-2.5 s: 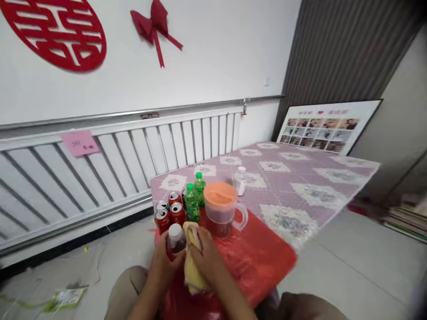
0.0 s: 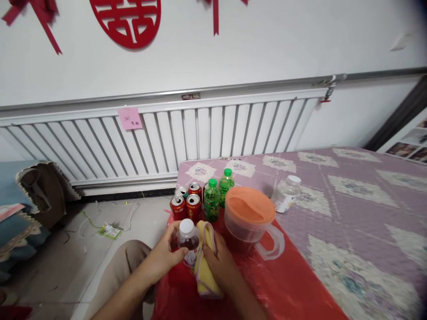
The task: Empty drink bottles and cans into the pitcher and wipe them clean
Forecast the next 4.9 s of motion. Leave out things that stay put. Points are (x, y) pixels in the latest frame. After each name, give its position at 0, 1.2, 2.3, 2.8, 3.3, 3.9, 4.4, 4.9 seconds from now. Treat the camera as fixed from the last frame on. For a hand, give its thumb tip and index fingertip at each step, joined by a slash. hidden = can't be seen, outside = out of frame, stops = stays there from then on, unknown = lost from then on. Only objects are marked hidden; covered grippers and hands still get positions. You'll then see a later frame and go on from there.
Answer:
clear bottle with white cap: (189, 243) (184, 243) (191, 245) (191, 245) (191, 245) (184, 242) (204, 267) (258, 287)
yellow cloth: (206, 262) (200, 241) (239, 279) (249, 283) (247, 298) (254, 291) (307, 293) (307, 293)
left hand: (188, 248)/(187, 223) (193, 246)/(190, 223) (192, 247)/(188, 226) (192, 247)/(188, 227) (192, 247)/(188, 227) (189, 243)/(178, 222) (201, 274)/(191, 234) (260, 307)/(237, 238)
right hand: (205, 244)/(206, 225) (200, 252)/(194, 226) (241, 283)/(231, 258) (248, 292)/(243, 266) (246, 276)/(240, 272) (248, 276)/(243, 272) (241, 303)/(239, 279) unknown

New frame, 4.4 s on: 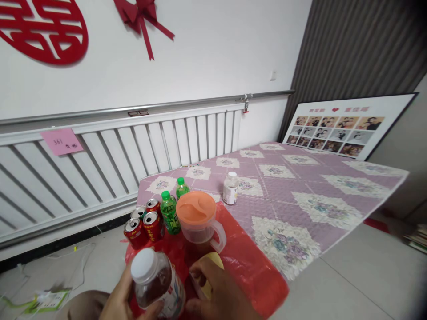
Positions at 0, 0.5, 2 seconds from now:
clear bottle with white cap: (159, 284) (197, 279) (252, 218)
left hand: (154, 294)/(145, 254) (198, 297)/(181, 241) (247, 294)/(244, 298)

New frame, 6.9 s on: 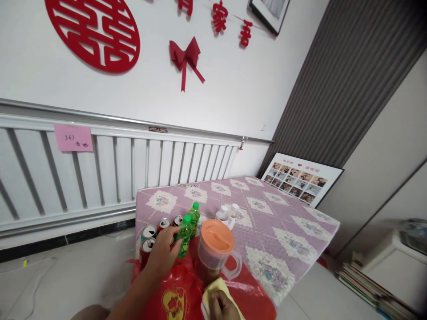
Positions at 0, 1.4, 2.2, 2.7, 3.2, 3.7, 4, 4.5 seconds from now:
yellow cloth: (217, 298) (213, 315) (210, 319) stops
green plastic bottle: (183, 236) (170, 283) (176, 282) (175, 281) stops
green bottle cap: (187, 219) (178, 262) (185, 268) (173, 261) (172, 261) (174, 260) (176, 254) (230, 287)
left hand: (177, 240)/(180, 231) (176, 276)/(180, 265) (173, 301)/(178, 262) (172, 299)/(177, 261) (172, 299)/(176, 262) (172, 300)/(176, 261) (172, 299)/(176, 261) (172, 296)/(173, 260)
right hand: (211, 291)/(211, 304) (210, 288)/(211, 302) (197, 271)/(198, 273) (171, 268)/(174, 267) (167, 270)/(174, 261) (170, 266)/(176, 263) (175, 259)/(174, 253) (231, 296)/(229, 291)

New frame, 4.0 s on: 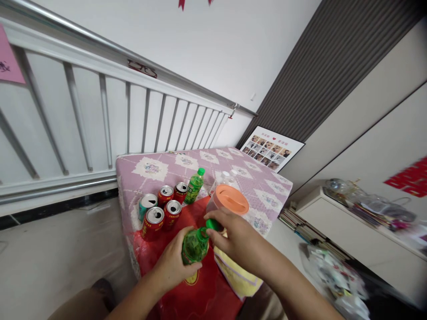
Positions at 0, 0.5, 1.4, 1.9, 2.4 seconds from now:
green bottle cap: (212, 225) (253, 243) (246, 244) stops
right hand: (210, 230)/(204, 224) (252, 249)/(248, 245) (261, 221)/(251, 218) (254, 210)/(245, 223) (250, 201)/(251, 218)

